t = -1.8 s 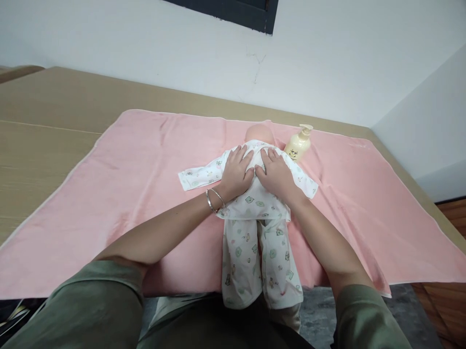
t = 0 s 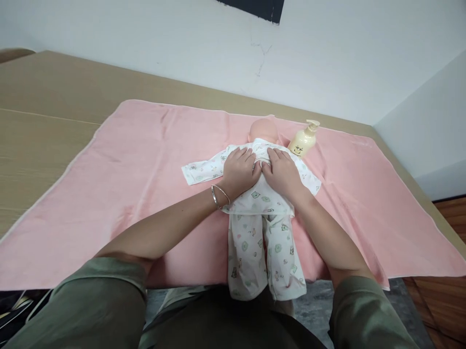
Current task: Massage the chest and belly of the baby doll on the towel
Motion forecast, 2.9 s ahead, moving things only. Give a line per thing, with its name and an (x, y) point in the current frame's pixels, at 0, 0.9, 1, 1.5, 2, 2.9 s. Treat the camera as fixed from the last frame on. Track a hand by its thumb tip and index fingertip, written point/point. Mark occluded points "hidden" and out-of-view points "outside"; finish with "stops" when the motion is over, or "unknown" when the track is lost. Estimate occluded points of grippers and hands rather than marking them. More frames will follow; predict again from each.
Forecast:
right hand: (265, 162)/(267, 151) (266, 163)/(268, 153) (268, 163)/(266, 157) (268, 160)/(268, 145) (268, 163)/(271, 164) (269, 159)/(272, 149)

